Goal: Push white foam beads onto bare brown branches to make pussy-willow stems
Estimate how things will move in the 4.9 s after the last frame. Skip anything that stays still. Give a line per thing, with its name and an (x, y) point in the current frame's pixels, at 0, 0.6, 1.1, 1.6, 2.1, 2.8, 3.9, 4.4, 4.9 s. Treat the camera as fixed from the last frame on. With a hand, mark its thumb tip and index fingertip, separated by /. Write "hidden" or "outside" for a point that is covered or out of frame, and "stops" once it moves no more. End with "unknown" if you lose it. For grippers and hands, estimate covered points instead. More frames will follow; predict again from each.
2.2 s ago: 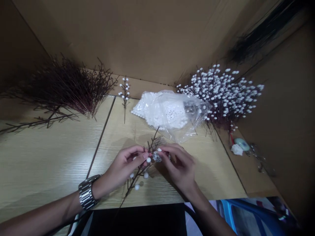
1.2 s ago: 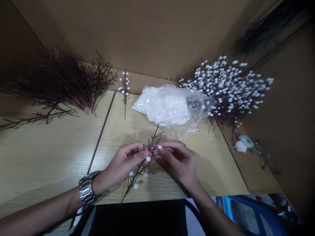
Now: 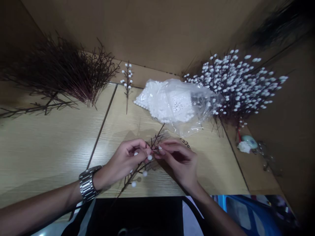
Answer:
brown branch with white beads: (141, 164) (140, 164) (140, 164) (141, 164) (146, 161) (144, 158) (140, 166) (137, 170) (138, 170)
white foam bead: (160, 148) (159, 148) (159, 148) (160, 148) (158, 146) (172, 134) (83, 120) (39, 113) (39, 114)
left hand: (152, 149)/(146, 158) (152, 149)/(146, 157) (151, 148)/(147, 158) (152, 148)/(148, 157) (154, 149)/(154, 156) (151, 145)/(150, 153) unknown
right hand: (160, 152)/(160, 149) (160, 153)/(159, 149) (159, 153)/(157, 149) (159, 153)/(159, 146) (161, 151)/(161, 146) (173, 136)/(169, 129) outside (19, 105)/(8, 105) (131, 102)/(86, 90)

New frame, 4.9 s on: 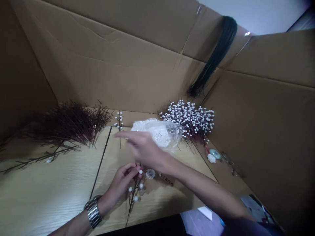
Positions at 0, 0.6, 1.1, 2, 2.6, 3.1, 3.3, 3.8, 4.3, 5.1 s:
brown branch with white beads: (135, 187) (138, 181) stops
white foam bead: hidden hidden hidden hidden hidden hidden hidden (154, 157) (150, 161) (149, 163)
right hand: (130, 140)/(112, 138) (156, 134)/(156, 134) (161, 144)/(161, 142) (156, 168)/(150, 169) (156, 167)/(150, 168) (156, 167)/(151, 168) (156, 167)/(151, 168) (155, 159)/(154, 156) (150, 163)/(150, 159) (149, 164)/(149, 161)

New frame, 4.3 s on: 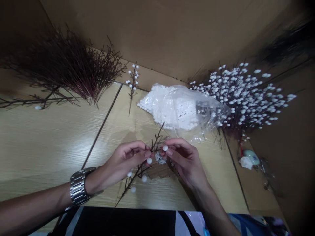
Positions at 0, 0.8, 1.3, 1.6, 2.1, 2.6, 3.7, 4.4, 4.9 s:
brown branch with white beads: (141, 166) (141, 167) (141, 166) (141, 166) (140, 167) (139, 168) (140, 166) (144, 171) (143, 172)
white foam bead: (165, 148) (164, 150) (164, 150) (163, 150) (163, 151) (162, 152) (159, 153) (161, 150) (158, 147)
left hand: (151, 152)/(151, 158) (152, 153)/(150, 160) (152, 151)/(151, 159) (151, 152)/(151, 160) (151, 153)/(148, 161) (153, 152)/(149, 163) (153, 151)/(147, 162) (156, 160)/(151, 160) (151, 155)/(149, 154)
right hand: (166, 151)/(166, 145) (164, 152)/(165, 148) (164, 153)/(165, 148) (164, 153)/(164, 148) (164, 153)/(164, 148) (163, 155)/(163, 150) (160, 155)/(160, 151) (169, 171)/(169, 163) (155, 169)/(152, 164)

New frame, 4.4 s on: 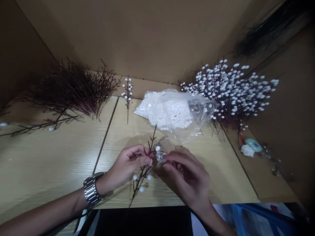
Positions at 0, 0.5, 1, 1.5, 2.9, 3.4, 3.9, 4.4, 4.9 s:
brown branch with white beads: (144, 168) (143, 169) (143, 169) (145, 169) (151, 172) (149, 169) (147, 171) (144, 171) (147, 170)
white foam bead: (157, 149) (155, 147) (156, 148) (158, 150) (164, 154) (161, 150) (161, 152) (161, 154) (161, 149)
left hand: (154, 158)/(150, 159) (150, 154)/(148, 154) (151, 157)/(149, 156) (154, 156)/(153, 158) (156, 161)/(157, 168) (153, 156)/(156, 161) stops
right hand: (165, 165)/(163, 158) (152, 164)/(147, 159) (161, 163)/(160, 175) (161, 160)/(161, 166) (157, 159)/(156, 161) (208, 143)/(212, 162) (171, 114)/(170, 115) (177, 124)/(171, 124) (164, 130)/(163, 133)

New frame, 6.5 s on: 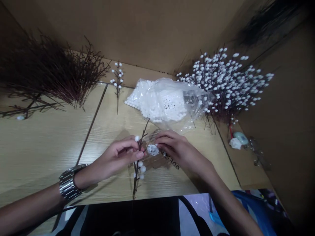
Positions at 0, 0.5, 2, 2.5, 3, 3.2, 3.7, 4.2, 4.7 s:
brown branch with white beads: (138, 159) (136, 160) (133, 160) (131, 160) (129, 160) (129, 160) (131, 159) (137, 168) (139, 173)
white foam bead: (137, 138) (137, 139) (135, 137) (135, 138) (134, 137) (133, 137) (134, 137) (138, 148) (153, 156)
white foam bead: hidden hidden (146, 148) (145, 148) (145, 148) (144, 148) (143, 149) (146, 164) (138, 155)
left hand: (144, 153)/(142, 158) (143, 153)/(142, 159) (141, 151)/(139, 157) (141, 151)/(139, 157) (140, 149)/(140, 156) (140, 149)/(139, 156) (141, 149)/(140, 155) (144, 165)/(143, 170) (147, 161)/(149, 162)
right hand: (159, 146)/(152, 146) (159, 146)/(150, 146) (148, 150)/(146, 145) (148, 150)/(143, 145) (149, 150)/(143, 146) (148, 151)/(142, 147) (146, 152)/(142, 147) (154, 130)/(154, 132) (154, 132)/(153, 137)

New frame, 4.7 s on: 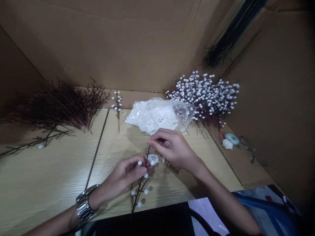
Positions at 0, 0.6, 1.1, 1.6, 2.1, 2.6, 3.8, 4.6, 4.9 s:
brown branch with white beads: (142, 178) (138, 175) (138, 170) (137, 167) (135, 173) (135, 173) stops
white foam bead: (153, 163) (147, 160) (147, 156) (146, 155) (145, 158) (146, 158) (147, 159) stops
white foam bead: (140, 163) (134, 163) (133, 158) (133, 156) (132, 158) (133, 158) (134, 160) stops
white foam bead: hidden hidden hidden hidden hidden hidden (166, 159) (168, 156) (169, 151)
left hand: (148, 167)/(150, 169) (145, 165)/(142, 171) (143, 160)/(144, 164) (143, 159)/(143, 163) (142, 161)/(143, 165) (142, 161)/(142, 167) (144, 161)/(144, 169) stops
right hand: (149, 142)/(150, 146) (149, 162)/(143, 159) (146, 160)/(145, 155) (152, 157)/(148, 149) (163, 120)/(161, 122) (161, 120)/(159, 121) (169, 161)/(165, 159) (170, 157)/(168, 155) (169, 152)/(169, 148)

